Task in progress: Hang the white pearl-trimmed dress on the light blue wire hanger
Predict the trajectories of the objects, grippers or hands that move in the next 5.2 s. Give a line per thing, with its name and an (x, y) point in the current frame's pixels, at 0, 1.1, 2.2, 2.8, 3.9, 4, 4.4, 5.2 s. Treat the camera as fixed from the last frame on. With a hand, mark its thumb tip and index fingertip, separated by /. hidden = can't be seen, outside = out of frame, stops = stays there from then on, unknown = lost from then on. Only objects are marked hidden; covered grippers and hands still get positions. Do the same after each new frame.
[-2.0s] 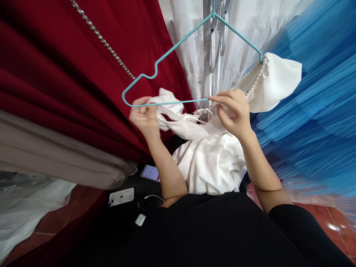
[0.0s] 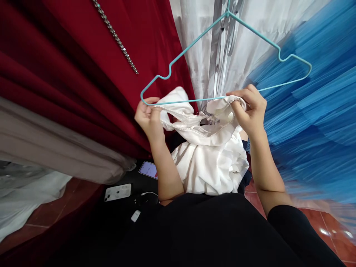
light blue wire hanger: (222, 98) (221, 97) (214, 99) (207, 97) (210, 97) (210, 98) (207, 97) (212, 98)
left hand: (160, 104)/(158, 100) (191, 94)/(198, 94) (177, 90)/(183, 102) (178, 94)/(186, 97) (131, 79)/(133, 76) (136, 87)/(137, 84) (185, 98)/(184, 90) (185, 95)/(180, 96)
right hand: (233, 98)/(226, 96) (233, 101)/(224, 95) (281, 54)/(280, 27) (210, 109)/(209, 101) (219, 108)/(213, 101) (218, 110)/(212, 101) (214, 110)/(208, 100) (280, 64)/(273, 57)

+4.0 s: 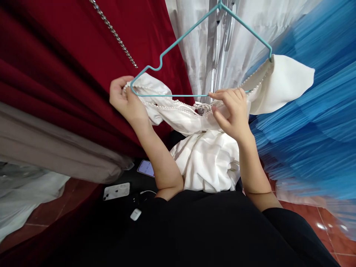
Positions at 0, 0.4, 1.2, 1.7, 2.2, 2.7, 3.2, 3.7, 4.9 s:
light blue wire hanger: (206, 96) (203, 94) (208, 95) (214, 93) (217, 93) (223, 93) (220, 94) (219, 92) (211, 96)
white pearl-trimmed dress: (206, 139) (204, 142) (210, 142) (210, 145) (209, 146) (206, 145) (209, 145) (210, 143) (209, 141)
left hand: (130, 85)/(131, 81) (180, 96)/(179, 88) (180, 92)/(175, 93) (184, 94)/(179, 92) (185, 102)/(177, 95) (138, 101)/(131, 96) (158, 64)/(158, 52) (178, 90)/(187, 92) (165, 83)/(178, 100)
right hand: (214, 107)/(208, 99) (211, 108)/(204, 97) (278, 60)/(271, 52) (255, 108)/(252, 108) (227, 97)/(222, 92) (232, 95)/(225, 91) (231, 98)/(223, 93) (231, 101)/(224, 91) (228, 93)/(222, 90)

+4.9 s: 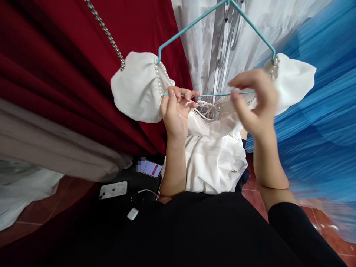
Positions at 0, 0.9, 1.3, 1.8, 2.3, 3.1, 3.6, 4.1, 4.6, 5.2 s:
left hand: (170, 81)/(181, 99) (166, 89)/(148, 55) (148, 73)/(160, 63) (168, 102)/(166, 94) (179, 96)/(179, 95) (179, 95)/(178, 94) (185, 99)/(184, 95) (130, 92)/(128, 84) (176, 49)/(157, 30) (190, 89)/(197, 93)
right hand: (235, 94)/(228, 90) (224, 103)/(215, 97) (226, 102)/(217, 95) (225, 104)/(212, 95) (247, 88)/(245, 71) (247, 112)/(245, 111) (228, 98)/(223, 96) (232, 95)/(230, 97) (229, 97)/(229, 98) (229, 100)/(225, 94)

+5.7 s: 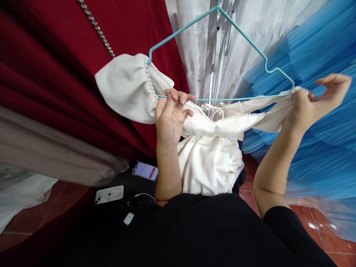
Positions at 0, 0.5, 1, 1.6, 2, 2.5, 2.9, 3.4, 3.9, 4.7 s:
left hand: (174, 89)/(175, 99) (174, 89)/(177, 99) (178, 91)/(181, 99) (165, 83)/(150, 61) (121, 63)/(132, 56) (131, 74)/(135, 67) (122, 87)/(118, 84) (177, 100)/(174, 100) (189, 94)/(191, 92) (185, 95)/(185, 92)

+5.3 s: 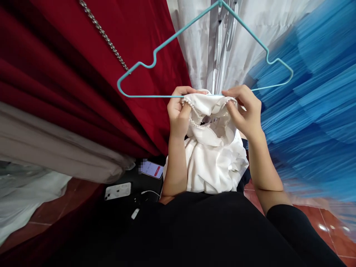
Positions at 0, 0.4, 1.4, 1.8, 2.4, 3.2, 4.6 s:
light blue wire hanger: (215, 94) (222, 94) (222, 95) (218, 94) (211, 95) (205, 97) (206, 96)
left hand: (194, 98)/(193, 94) (168, 102)/(160, 98) (186, 88)/(200, 100) (176, 86)/(182, 96) (171, 86)/(176, 96) (173, 86)/(180, 97) (142, 94)/(142, 91)
right hand: (229, 100)/(222, 93) (233, 97)/(228, 94) (233, 97)/(229, 96) (259, 104)/(266, 89) (311, 67)/(338, 47) (213, 108)/(210, 99) (222, 106)/(208, 93)

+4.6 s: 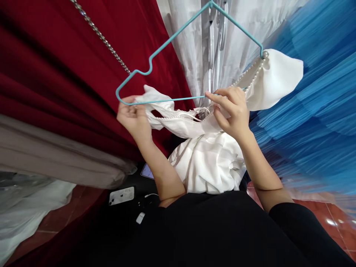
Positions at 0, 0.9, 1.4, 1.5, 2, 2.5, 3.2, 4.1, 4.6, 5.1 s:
light blue wire hanger: (201, 97) (206, 98) (209, 96) (211, 96) (214, 98) (215, 97) (212, 96) (207, 101) stops
left hand: (138, 99)/(139, 96) (168, 94)/(171, 96) (174, 97)/(175, 96) (175, 97)/(175, 96) (164, 110)/(158, 106) (115, 72)/(104, 72) (186, 91)/(195, 93) (171, 86)/(178, 99) stops
right hand: (218, 106)/(204, 94) (273, 63)/(268, 54) (245, 110)/(244, 108) (235, 111)/(230, 108) (226, 99)/(219, 96) (225, 99)/(219, 98) (225, 98)/(219, 96) (296, 53)/(305, 43) (284, 61)/(282, 56) (227, 90)/(222, 85)

